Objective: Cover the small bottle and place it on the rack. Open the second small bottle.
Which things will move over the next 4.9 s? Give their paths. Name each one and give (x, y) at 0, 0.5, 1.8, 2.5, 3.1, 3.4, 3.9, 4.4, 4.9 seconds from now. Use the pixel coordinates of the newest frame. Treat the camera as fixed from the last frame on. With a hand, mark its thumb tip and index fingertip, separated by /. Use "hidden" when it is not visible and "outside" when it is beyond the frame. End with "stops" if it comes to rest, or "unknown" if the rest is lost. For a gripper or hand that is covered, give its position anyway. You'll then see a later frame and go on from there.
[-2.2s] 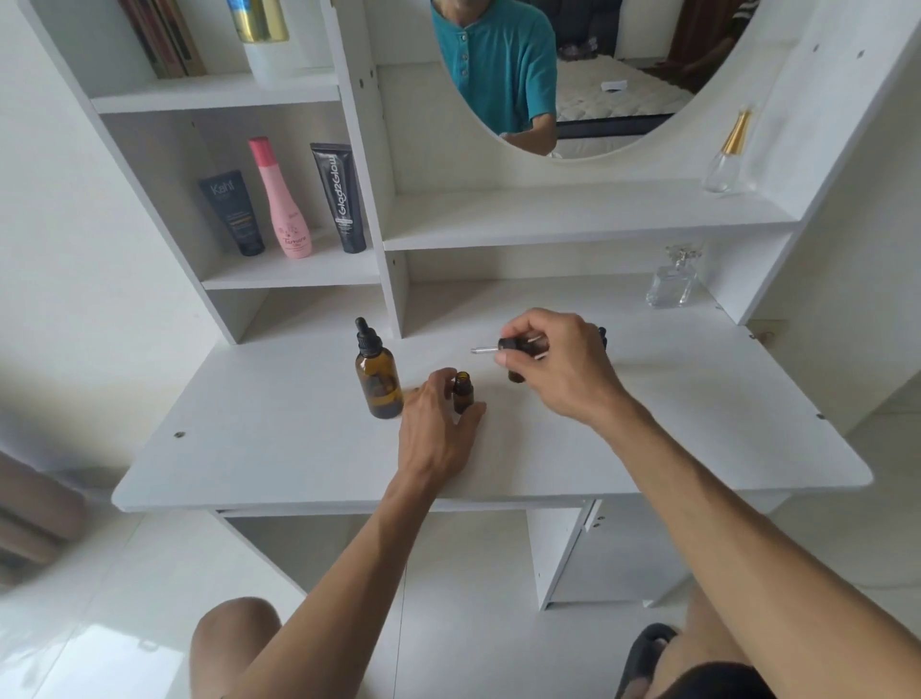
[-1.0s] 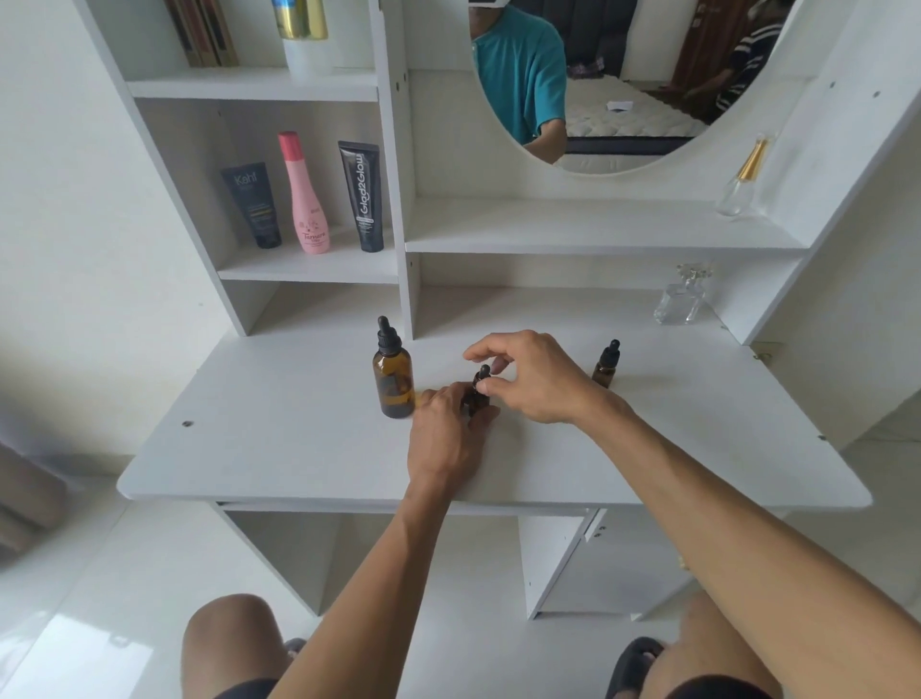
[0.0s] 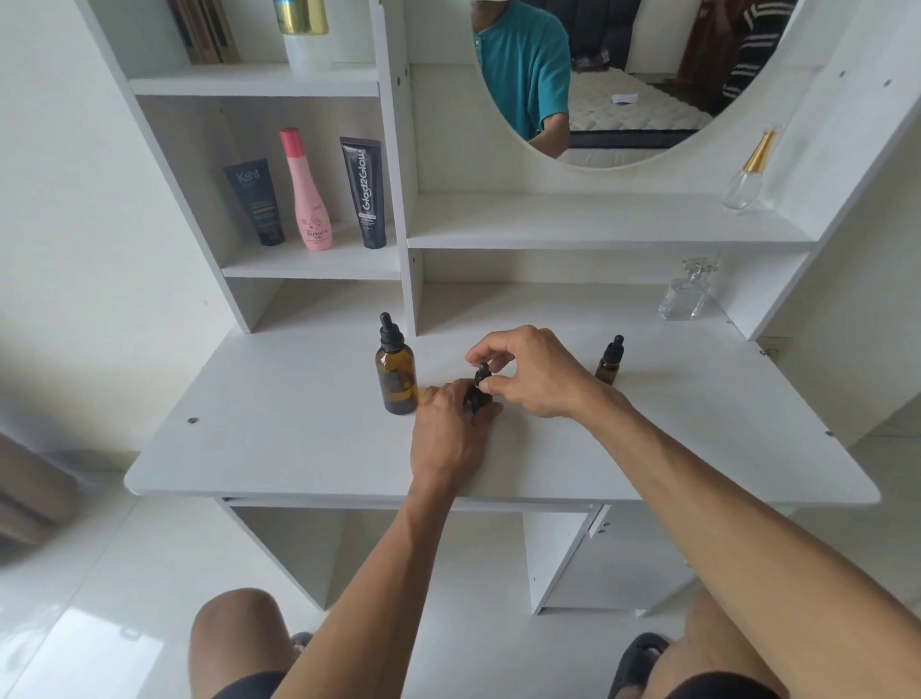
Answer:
small amber glass bottle: (475, 399) (475, 399) (514, 325) (454, 208) (444, 210) stops
small black dropper cap: (482, 376) (483, 376) (525, 290) (455, 170) (444, 171) stops
small amber glass bottle: (532, 372) (532, 372) (532, 372) (532, 372) (532, 372) (532, 372) (532, 372) (530, 371) (513, 379)
left hand: (492, 397)/(479, 397) (491, 397)/(479, 397) (496, 384)/(473, 354) (491, 372)/(469, 343) (491, 372)/(470, 343) (491, 373)/(469, 344) (490, 376)/(469, 348) (490, 377)/(470, 350) (493, 407)/(481, 370)
right hand: (482, 384)/(472, 361) (477, 388)/(470, 362) (515, 300)/(515, 279) (450, 180)/(451, 165) (436, 183)/(442, 163) (435, 179)/(456, 149) (527, 267)/(531, 246) (525, 354)/(531, 332) (510, 360)/(513, 340)

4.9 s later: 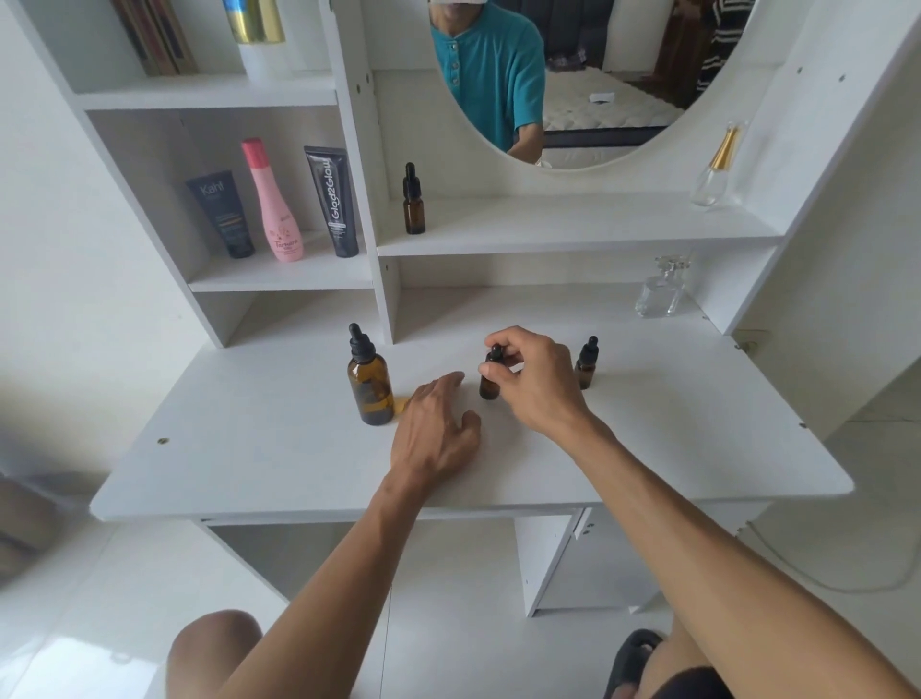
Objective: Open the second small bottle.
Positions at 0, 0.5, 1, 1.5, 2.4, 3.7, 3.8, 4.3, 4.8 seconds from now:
small amber glass bottle: (489, 385) (461, 404) stops
small black dropper cap: (495, 356) (468, 381) (467, 379) (466, 380) (466, 382) (521, 381) stops
left hand: (470, 413)/(457, 377) (470, 413)/(459, 406) (472, 408)/(463, 407) (475, 408)/(462, 405) (477, 409)/(462, 404) (478, 408)/(462, 404) (478, 408)/(461, 404) (478, 408)/(462, 403) (463, 428)/(447, 398)
right hand: (484, 365)/(487, 346) (460, 394)/(459, 372) (458, 388)/(462, 376) (452, 387)/(461, 368) (469, 388)/(455, 360) (515, 387)/(513, 371) (515, 388)/(514, 370) (505, 396)/(517, 361) (513, 385)/(517, 339)

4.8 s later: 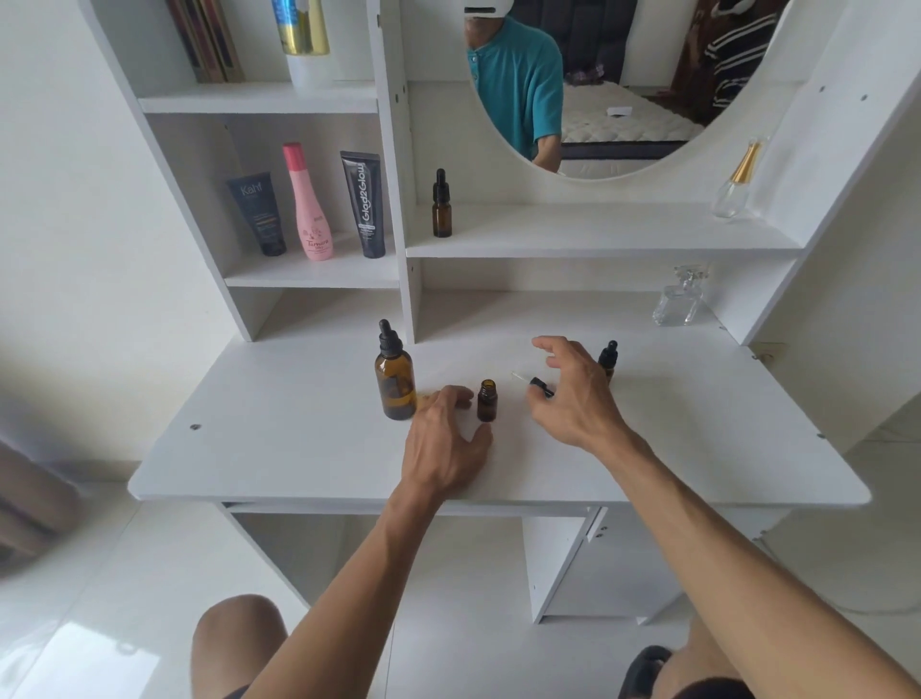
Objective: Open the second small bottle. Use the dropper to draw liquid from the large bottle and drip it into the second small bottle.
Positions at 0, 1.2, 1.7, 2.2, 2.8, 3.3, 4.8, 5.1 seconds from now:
large black-capped glass dropper: (390, 342) (396, 324) (399, 318) (402, 334) (402, 348) (404, 295) (510, 315) (509, 316)
left hand: (483, 425)/(468, 396) (421, 385)/(395, 358) stops
right hand: (533, 385)/(538, 341) (385, 309)/(385, 312) (386, 300)/(390, 302) (386, 316)/(395, 324) (383, 330)/(394, 338) (393, 273)/(399, 278) (503, 289)/(508, 299) (503, 290)/(507, 301)

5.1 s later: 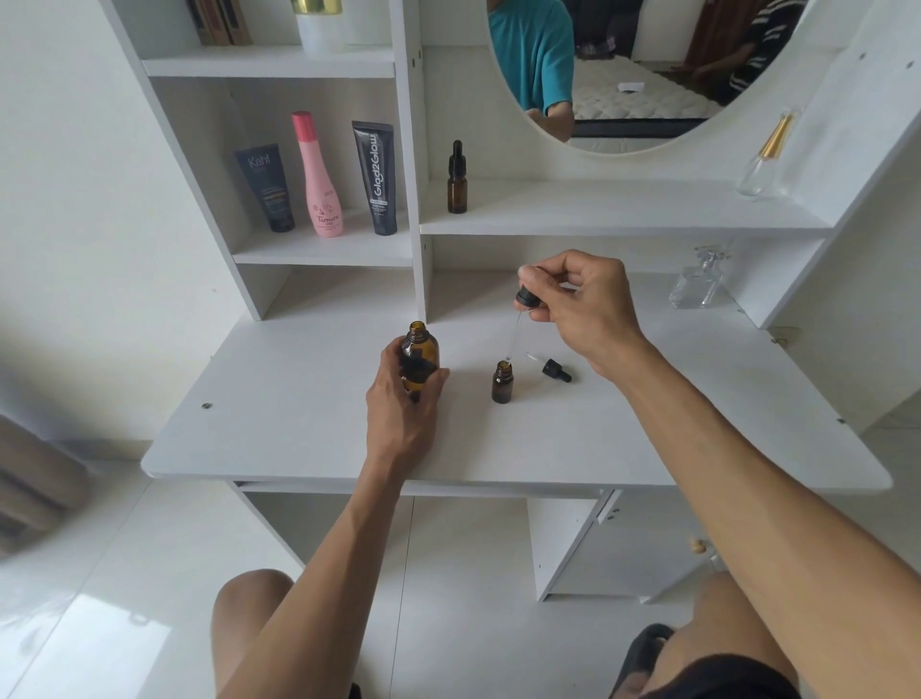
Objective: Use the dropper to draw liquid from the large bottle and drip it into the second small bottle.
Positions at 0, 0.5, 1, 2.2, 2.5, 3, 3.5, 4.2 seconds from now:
large black-capped glass dropper: (528, 295) (526, 297) (522, 295) (417, 259) (416, 295) (416, 326) (417, 330) (422, 279)
right hand: (523, 268)/(528, 280) (519, 271)/(525, 283) (514, 269)/(522, 283) (406, 231)/(408, 236) (405, 272)/(410, 281) (404, 303)/(413, 311) (401, 307)/(410, 315) (412, 255)/(420, 257)

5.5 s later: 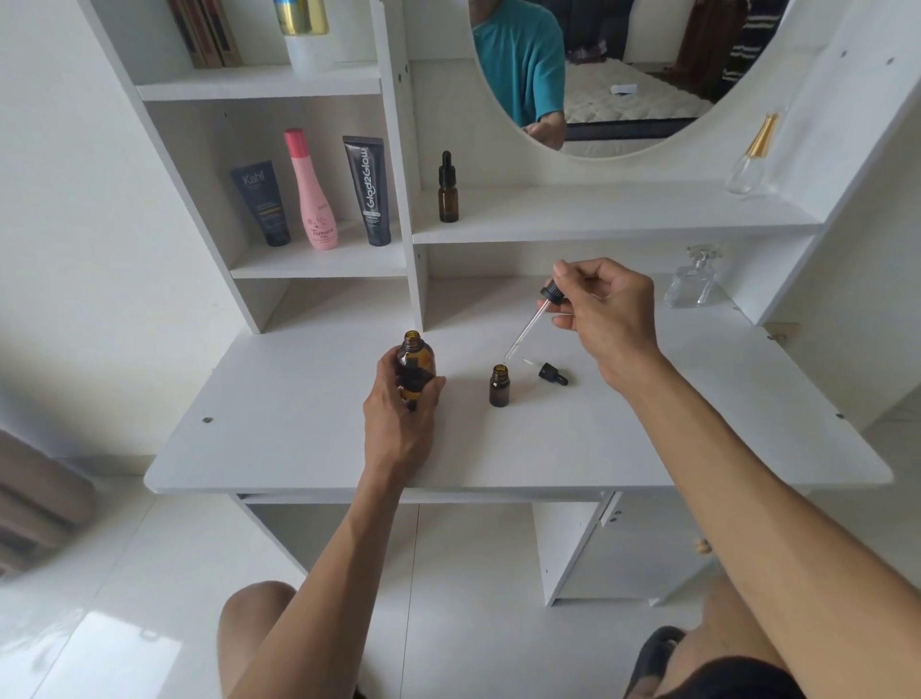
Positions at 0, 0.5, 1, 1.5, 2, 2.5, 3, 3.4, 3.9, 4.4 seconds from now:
large black-capped glass dropper: (553, 293) (531, 300) (521, 304) (512, 303) (511, 304) (512, 297) (448, 247) (415, 255) (408, 292) (409, 333)
right hand: (557, 261)/(557, 276) (529, 270)/(536, 284) (515, 276)/(522, 290) (501, 275)/(511, 291) (498, 274)/(509, 292) (503, 266)/(511, 283) (443, 214)/(441, 217) (408, 222)/(406, 228) (397, 266)/(399, 277) (396, 307)/(405, 318)

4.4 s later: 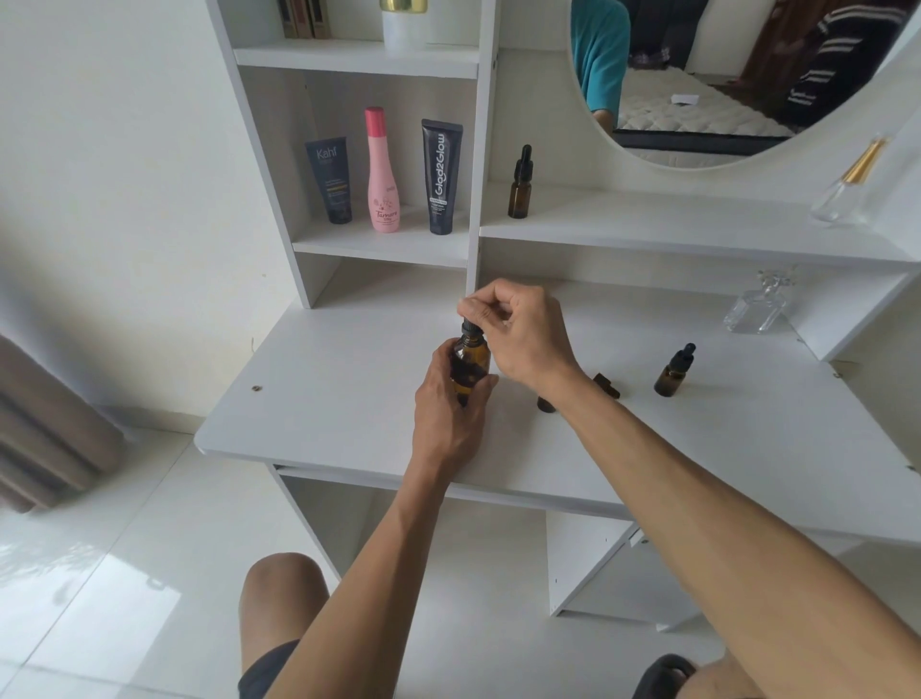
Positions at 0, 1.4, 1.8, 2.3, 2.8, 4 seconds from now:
large black-capped glass dropper: (472, 327) (498, 263) (551, 248) (600, 298) (587, 311) (583, 311)
right hand: (463, 300)/(468, 312) (495, 234)/(498, 240) (557, 214)/(556, 225) (602, 267)/(602, 279) (585, 280)/(588, 293) (576, 278)/(580, 296)

